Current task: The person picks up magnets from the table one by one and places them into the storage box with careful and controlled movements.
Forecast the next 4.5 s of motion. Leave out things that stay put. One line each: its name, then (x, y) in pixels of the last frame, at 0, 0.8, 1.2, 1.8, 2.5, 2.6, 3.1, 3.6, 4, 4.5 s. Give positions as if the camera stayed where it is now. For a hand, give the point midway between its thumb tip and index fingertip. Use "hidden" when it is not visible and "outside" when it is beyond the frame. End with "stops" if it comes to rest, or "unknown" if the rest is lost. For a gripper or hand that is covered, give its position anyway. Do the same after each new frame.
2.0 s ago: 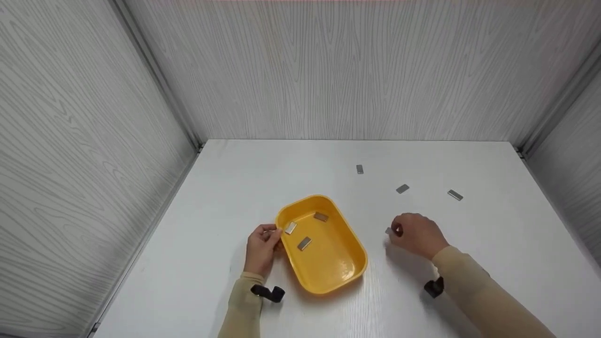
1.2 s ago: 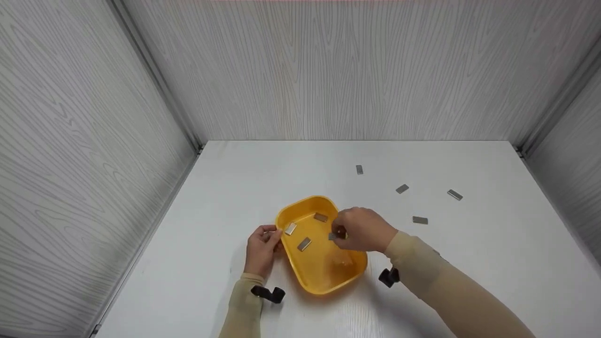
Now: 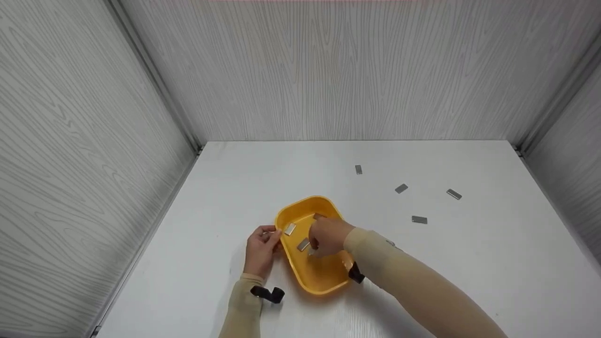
small silver rectangular magnet: (313, 252) (317, 251) (320, 252) (323, 249) (321, 243) (321, 242) (317, 236) stops
right hand: (310, 247) (313, 247) (317, 247) (321, 243) (318, 233) (317, 232) (315, 228) (316, 226) (311, 226) (313, 215)

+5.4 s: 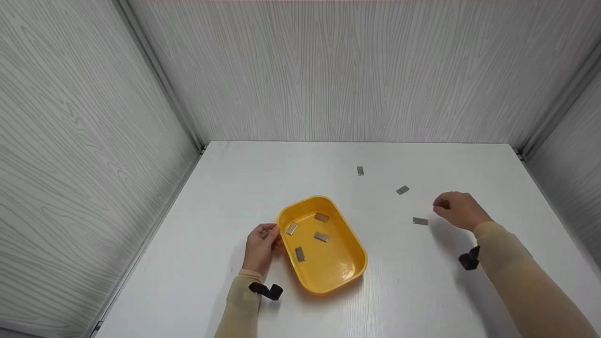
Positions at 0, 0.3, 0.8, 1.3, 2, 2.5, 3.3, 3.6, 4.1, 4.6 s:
right hand: (429, 203) (441, 210) (431, 213) (418, 216) (414, 217) stops

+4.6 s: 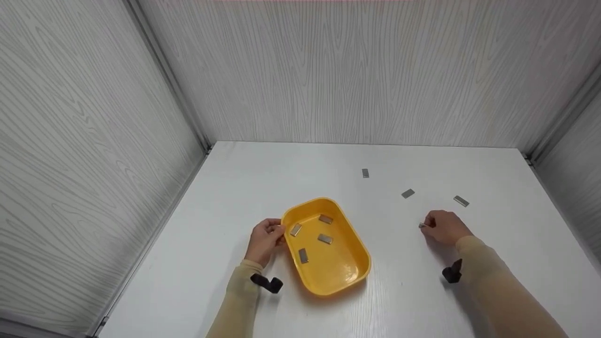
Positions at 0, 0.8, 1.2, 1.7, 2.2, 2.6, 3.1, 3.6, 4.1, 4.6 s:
small silver rectangular magnet: (424, 225) (427, 224) (427, 224) (426, 225) (426, 226) (426, 227) (417, 223) (397, 222) (367, 230) (341, 245)
right hand: (420, 224) (421, 220) (420, 221) (420, 221) (421, 222) (421, 223) (412, 219) (391, 220) (361, 229) (335, 242)

